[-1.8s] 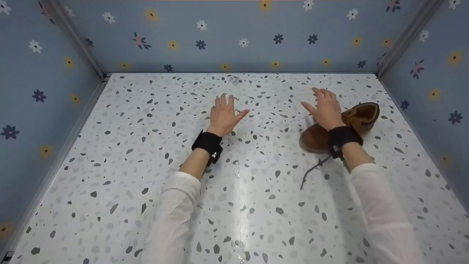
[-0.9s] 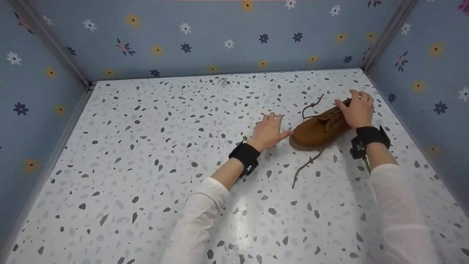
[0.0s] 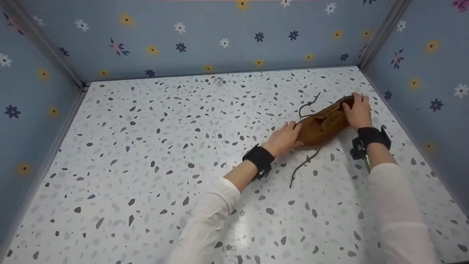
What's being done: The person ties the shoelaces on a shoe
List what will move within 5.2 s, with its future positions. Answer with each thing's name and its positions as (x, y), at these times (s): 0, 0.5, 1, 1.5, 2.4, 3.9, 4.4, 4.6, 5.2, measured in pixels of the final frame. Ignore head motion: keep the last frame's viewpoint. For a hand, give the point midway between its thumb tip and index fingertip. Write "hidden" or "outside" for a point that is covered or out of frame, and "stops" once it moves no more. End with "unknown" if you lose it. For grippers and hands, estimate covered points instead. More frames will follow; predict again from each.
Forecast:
brown lace-up shoe: (324, 125) (323, 125) (315, 125) (300, 123) (286, 123) (266, 123) stops
left hand: (297, 130) (295, 131) (287, 130) (271, 127) (255, 125) (231, 120) (232, 120) (238, 123) (247, 130)
right hand: (344, 94) (342, 95) (336, 96) (322, 98) (308, 98) (288, 105) (287, 105) stops

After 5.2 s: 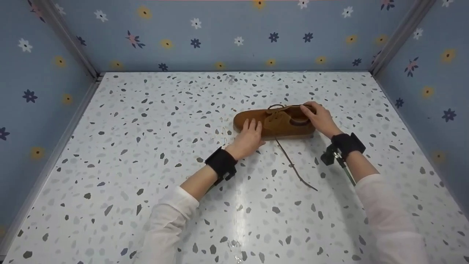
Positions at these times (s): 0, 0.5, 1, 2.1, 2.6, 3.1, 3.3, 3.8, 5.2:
brown lace-up shoe: (276, 122) (275, 126) (274, 128) (272, 131) (272, 131) (269, 132) (266, 133) (261, 134) (257, 134)
left hand: (257, 129) (255, 124) (253, 122) (254, 124) (259, 128) (254, 124) (252, 123) (247, 120) unknown
right hand: (297, 103) (300, 107) (298, 115) (286, 118) (282, 117) (277, 121) (274, 123) (266, 127) (261, 129)

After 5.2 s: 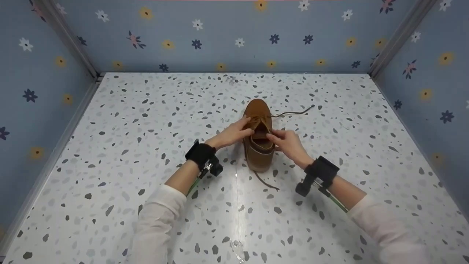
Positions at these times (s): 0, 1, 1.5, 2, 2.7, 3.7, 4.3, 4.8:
right hand: (263, 129) (267, 127) (272, 127) (272, 127) (273, 126) (270, 123) (264, 129) (265, 129)

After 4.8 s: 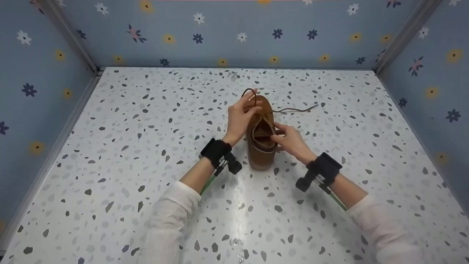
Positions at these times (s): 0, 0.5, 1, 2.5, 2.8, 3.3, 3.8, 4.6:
left hand: (251, 97) (248, 98) (246, 98) (252, 101) (253, 101) (259, 102) (263, 104) (265, 107)
right hand: (267, 126) (268, 117) (264, 110) (271, 98) (273, 96) (274, 91) (268, 85) (254, 79)

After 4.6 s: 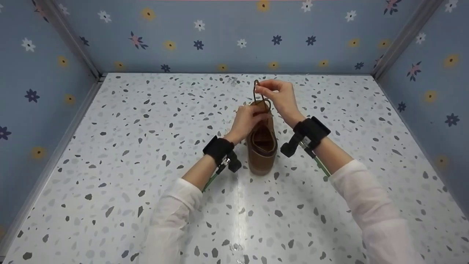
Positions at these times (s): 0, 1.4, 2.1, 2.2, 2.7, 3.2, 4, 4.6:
right hand: (254, 85) (257, 80) (256, 99) (255, 99) (262, 92) (275, 82) (291, 86) (294, 94)

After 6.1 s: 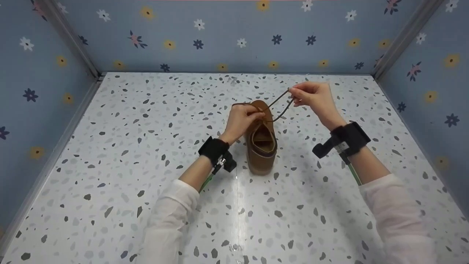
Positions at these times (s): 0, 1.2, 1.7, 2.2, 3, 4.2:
right hand: (288, 88) (282, 109) (276, 114) (270, 115) (258, 118) (270, 109)

